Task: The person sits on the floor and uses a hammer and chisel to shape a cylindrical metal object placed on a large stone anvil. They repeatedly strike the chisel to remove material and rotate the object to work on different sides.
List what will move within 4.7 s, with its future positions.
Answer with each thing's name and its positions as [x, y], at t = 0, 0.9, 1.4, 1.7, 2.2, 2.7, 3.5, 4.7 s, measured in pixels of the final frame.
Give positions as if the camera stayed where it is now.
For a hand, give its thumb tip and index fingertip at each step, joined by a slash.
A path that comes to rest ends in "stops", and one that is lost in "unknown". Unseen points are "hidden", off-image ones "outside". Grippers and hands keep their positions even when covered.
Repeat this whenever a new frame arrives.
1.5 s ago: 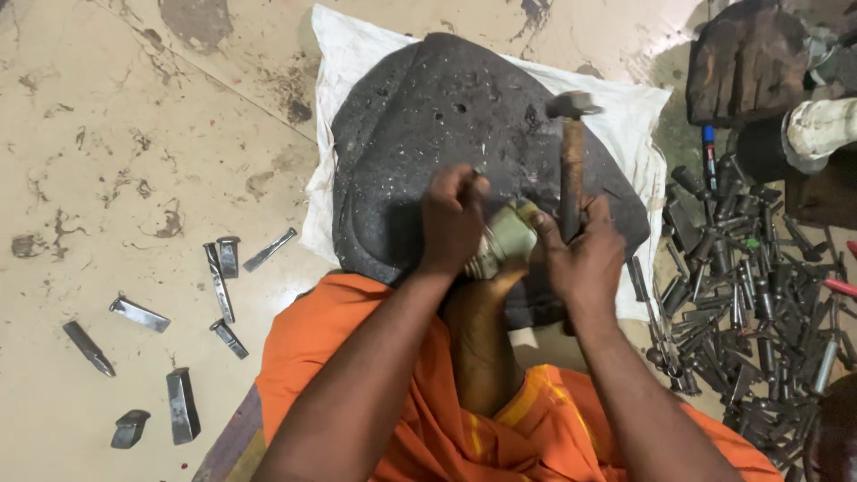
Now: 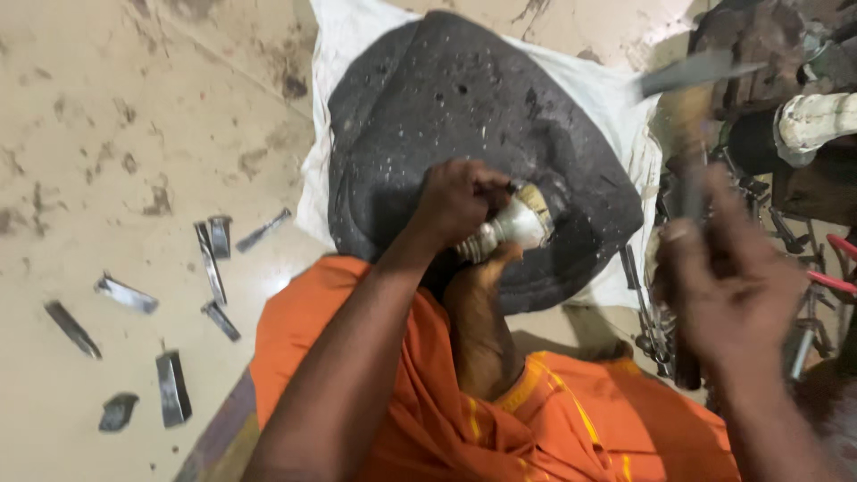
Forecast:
wooden-handled hammer: [688, 181] [606, 267] [646, 271] [610, 295] [601, 300] [649, 291] [536, 157] [619, 230]
ridged silver cylindrical workpiece: [509, 225] [509, 225] [509, 225] [509, 225] [509, 225] [509, 225] [499, 228] [532, 232]
short steel chisel: [506, 187] [518, 199] [522, 211] [525, 216] [530, 225] [521, 188] [482, 169] [517, 191]
left hand: [505, 194]/[509, 183] [520, 214]/[517, 199] [519, 217]/[526, 200] [524, 219]/[530, 208] [524, 229]/[537, 217] [508, 195]/[513, 185] [482, 179]/[485, 176] [517, 202]/[514, 187]
right hand: [657, 243]/[670, 201] [615, 296]/[633, 253] [616, 319]/[646, 275] [606, 329]/[635, 287] [598, 338]/[630, 300] [600, 311]/[614, 302] [515, 198]/[542, 192] [621, 267]/[618, 218]

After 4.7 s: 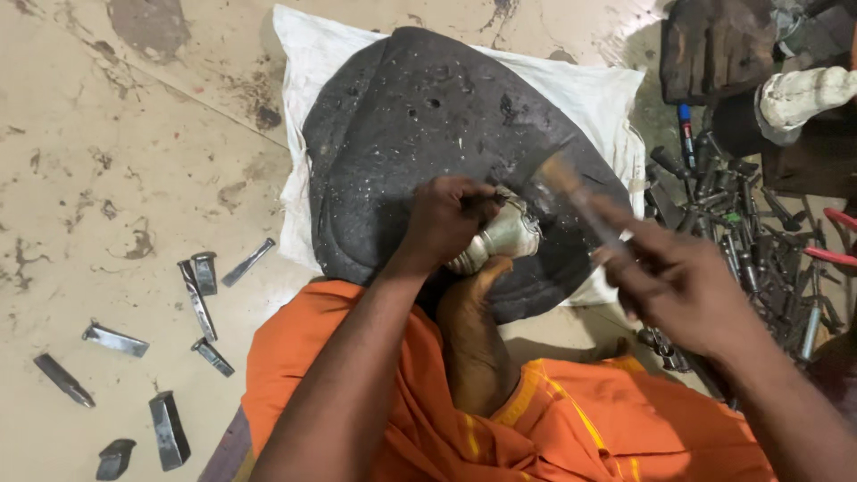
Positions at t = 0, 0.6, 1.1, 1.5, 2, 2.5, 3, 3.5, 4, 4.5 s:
wooden-handled hammer: [599, 225] [604, 262] [587, 284] [584, 294] [546, 320] [524, 311] [514, 323] [550, 346] stops
ridged silver cylindrical workpiece: [499, 234] [499, 234] [499, 234] [499, 234] [499, 234] [499, 234] [523, 231] [487, 299] outside outside
short steel chisel: [490, 197] [503, 209] [510, 218] [501, 224] [423, 234] [356, 242] [299, 249] stops
left hand: [497, 206]/[493, 191] [505, 217]/[509, 201] [513, 231]/[518, 211] [513, 234]/[522, 216] [398, 184]/[386, 181] [278, 225]/[274, 225] [489, 250]/[478, 181] [399, 193]/[391, 200] [545, 437]/[524, 367] outside/[543, 437]
right hand: [603, 262]/[596, 213] [599, 295]/[601, 245] [581, 323]/[598, 271] [581, 332]/[594, 277] [550, 328]/[542, 310] [524, 319]/[514, 290] [512, 313]/[502, 287] [502, 350]/[549, 300] [580, 463]/[616, 381] outside/[563, 430]

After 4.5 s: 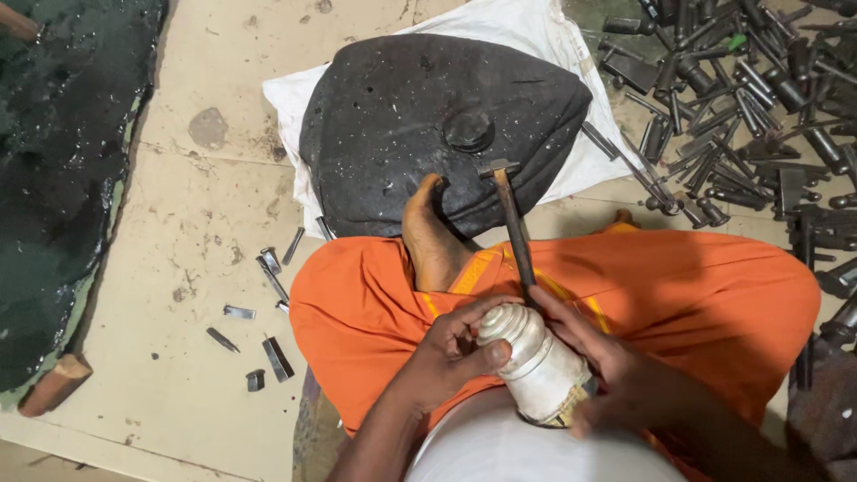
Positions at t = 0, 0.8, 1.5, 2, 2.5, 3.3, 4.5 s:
wooden-handled hammer: [516, 234] [516, 234] [516, 234] [516, 234] [516, 234] [556, 214] [567, 173]
ridged silver cylindrical workpiece: [536, 364] [564, 394] [486, 378] [404, 181] [436, 159] stops
thin steel chisel: [292, 245] [292, 245] [292, 245] [292, 245] [292, 245] hidden [410, 125]
left hand: [504, 345]/[516, 303] [512, 378]/[542, 326] [462, 422]/[492, 317] [430, 213]/[386, 178] [434, 197]/[415, 163] [313, 215]/[303, 202] [430, 127]/[429, 119]
right hand: [581, 425]/[535, 293] [604, 409]/[606, 371] [549, 364]/[517, 330] [509, 318]/[497, 255] [537, 317]/[527, 270] [581, 258]/[577, 235] [590, 218]/[604, 191]

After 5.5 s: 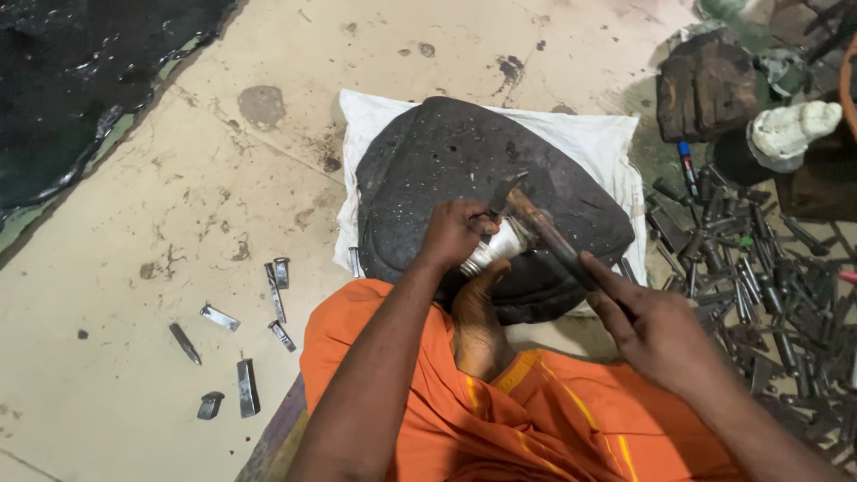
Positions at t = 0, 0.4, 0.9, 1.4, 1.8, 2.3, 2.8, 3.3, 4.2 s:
wooden-handled hammer: [560, 248] [595, 242] [591, 256] [625, 258] [613, 275] [661, 237] [649, 228] [571, 270] [585, 316]
thin steel chisel: [487, 218] [488, 219] [494, 220] [499, 224] [489, 210] [494, 220] [491, 220] [493, 224] [503, 249]
left hand: [488, 221]/[494, 211] [489, 219]/[494, 213] [495, 225]/[498, 223] [501, 231]/[504, 217] [491, 217]/[493, 213] [491, 234]/[496, 221] [488, 229]/[495, 219] [486, 233]/[493, 223] [501, 255]/[508, 243]
right hand: [596, 309]/[589, 260] [611, 304]/[613, 257] [619, 306]/[621, 270] [620, 333]/[625, 295] [604, 342]/[617, 302] [630, 313]/[639, 264] [639, 308]/[637, 268] [609, 321]/[607, 284] [581, 370]/[600, 338]

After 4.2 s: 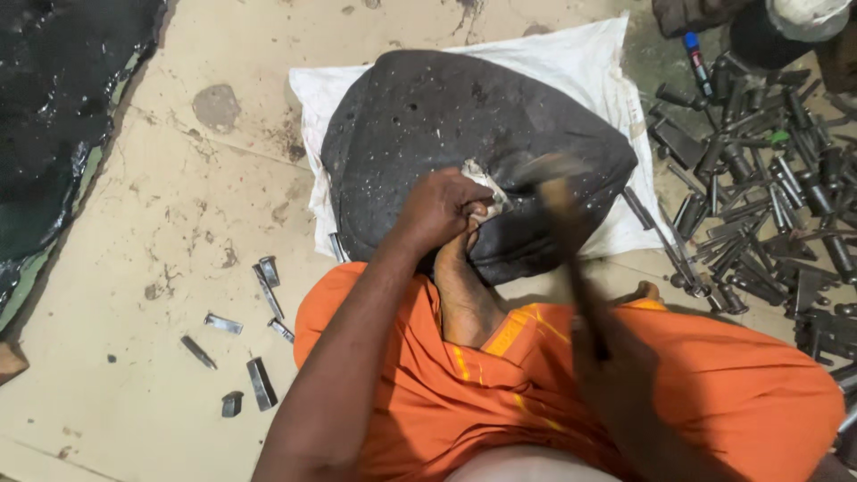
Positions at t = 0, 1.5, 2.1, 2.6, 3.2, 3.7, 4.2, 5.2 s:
wooden-handled hammer: [573, 261] [511, 111] [493, 150] [552, 52] [597, 141] [585, 204] [566, 231] [530, 107]
thin steel chisel: [485, 202] [429, 167] [464, 166] [487, 161] [492, 171] [484, 184] [490, 195] [443, 168]
left hand: [485, 209]/[490, 194] [433, 164]/[432, 158] [469, 172]/[475, 168] [483, 170]/[480, 155] [489, 179]/[487, 181] [483, 186]/[487, 182] [493, 200]/[491, 188] [450, 168]/[454, 169]
right hand: [583, 317]/[599, 280] [530, 185]/[543, 136] [547, 175]/[540, 135] [574, 148]/[568, 103] [616, 225]/[610, 174] [623, 259]/[621, 212] [610, 287]/[612, 246] [513, 176]/[547, 167]

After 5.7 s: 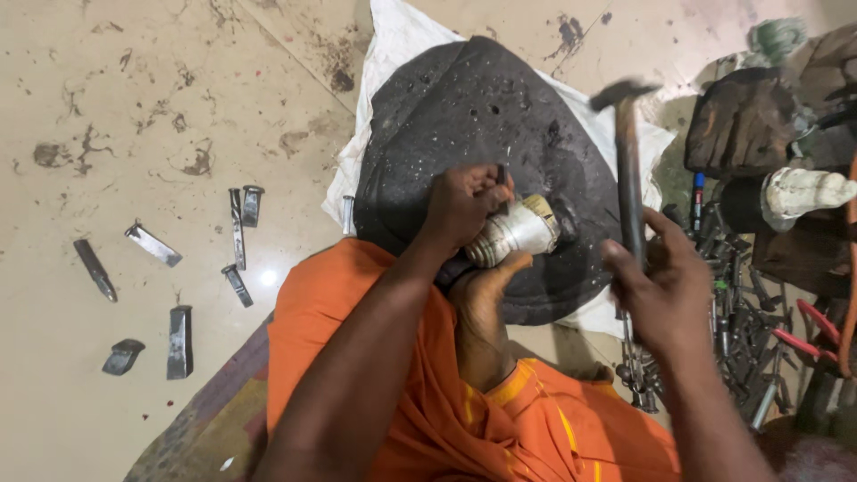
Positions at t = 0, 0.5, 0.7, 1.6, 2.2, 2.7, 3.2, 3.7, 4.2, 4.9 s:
wooden-handled hammer: [629, 187] [645, 206] [638, 212] [622, 305] [602, 322] [592, 340] [631, 285] [556, 158] [649, 187] [673, 223]
thin steel chisel: [502, 182] [509, 189] [515, 197] [536, 223] [539, 240] [542, 251] [488, 192] [483, 192] [504, 183] [536, 199]
left hand: [505, 191]/[509, 188] [511, 198]/[516, 193] [513, 199]/[520, 192] [533, 228]/[542, 218] [526, 250]/[546, 236] [535, 256]/[549, 250] [501, 192]/[494, 195] [495, 185]/[488, 189] [510, 190]/[514, 180] [528, 201]/[536, 192]
right hand: [611, 248]/[632, 221] [663, 280]/[675, 225] [648, 297]/[657, 242] [634, 363]/[657, 322] [607, 377]/[634, 347] [590, 385]/[618, 358] [578, 315]/[584, 307] [541, 207]/[567, 196] [623, 253]/[652, 212] [699, 278]/[708, 230]

